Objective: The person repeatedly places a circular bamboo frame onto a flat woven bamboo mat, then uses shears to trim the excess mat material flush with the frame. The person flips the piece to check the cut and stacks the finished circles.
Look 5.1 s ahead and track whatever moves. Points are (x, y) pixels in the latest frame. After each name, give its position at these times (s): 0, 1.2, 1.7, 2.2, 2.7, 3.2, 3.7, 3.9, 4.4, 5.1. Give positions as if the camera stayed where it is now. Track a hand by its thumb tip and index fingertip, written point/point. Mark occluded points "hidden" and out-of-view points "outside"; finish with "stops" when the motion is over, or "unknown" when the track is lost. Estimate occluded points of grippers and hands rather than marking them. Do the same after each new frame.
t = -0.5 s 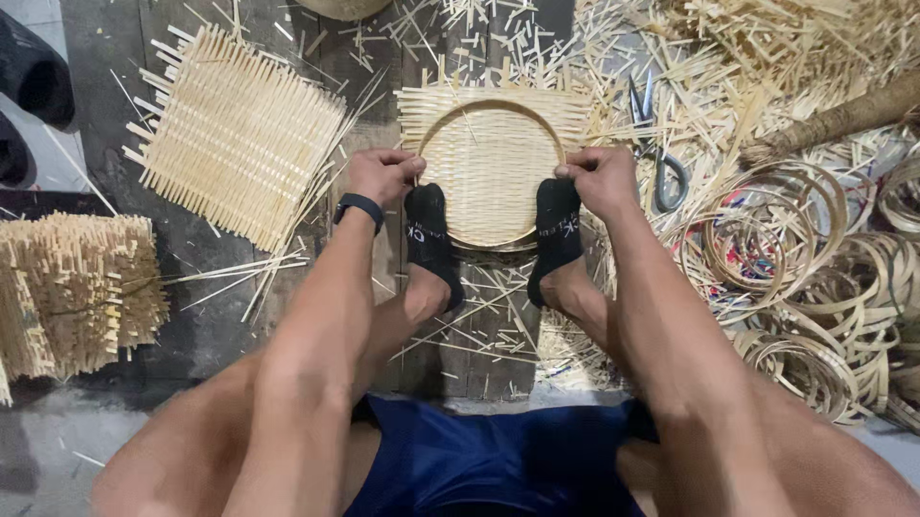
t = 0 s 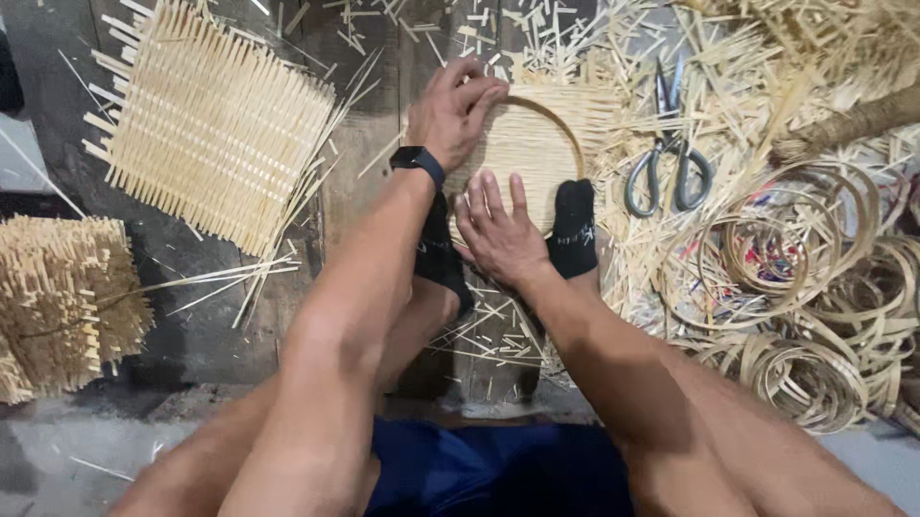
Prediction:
circular bamboo frame: (515, 169) (502, 179) (503, 158) (460, 183) (474, 172) (483, 186) (478, 181) (486, 180) (498, 179) (498, 181)
woven bamboo mat: (517, 161) (500, 176) (499, 153) (460, 173) (471, 167) (487, 190) (481, 181) (489, 180) stops
round wooden mold with handle: hidden hidden (496, 172) (460, 183) (478, 173) (485, 188) (480, 182) (486, 180) (498, 179) (499, 181)
large metal shears: (668, 144) (668, 144) (668, 144) (661, 132) (659, 175) (691, 164) (590, 168) (628, 196) (591, 183) (593, 167)
left hand: (503, 89)/(505, 83) (493, 81)/(481, 94) (512, 139)/(487, 106) (442, 254)/(443, 225) (514, 193)/(446, 127) (506, 229)/(505, 145) (491, 226)/(504, 158) (523, 220)/(508, 147) (549, 208)/(516, 148) (533, 221)/(523, 154)
right hand: (451, 244)/(454, 190) (546, 77)/(549, 126) (839, 31)/(813, 55) (636, 184)/(662, 167) (627, 212)/(633, 202) (641, 186)/(634, 202) (565, 196)/(578, 213) (608, 221)/(635, 224) (586, 211)/(627, 191) (593, 183)/(621, 169)

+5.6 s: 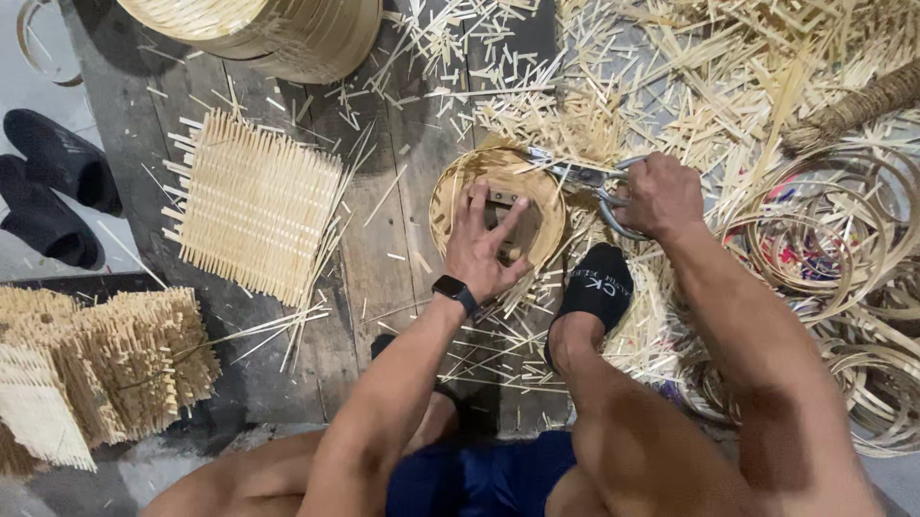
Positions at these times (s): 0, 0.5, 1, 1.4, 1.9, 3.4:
large metal shears: (597, 181) (593, 182) (579, 175) (573, 178) (574, 176) (601, 187)
left hand: (525, 262)/(526, 199) (542, 212)/(478, 172) (542, 248)/(514, 180) (524, 267)/(527, 199) (528, 251)/(480, 179) (520, 253)/(484, 174)
right hand: (610, 196)/(635, 179) (606, 193)/(636, 180) (598, 200)/(637, 181) (597, 199)/(632, 180) (586, 202)/(620, 169) (604, 209)/(633, 188)

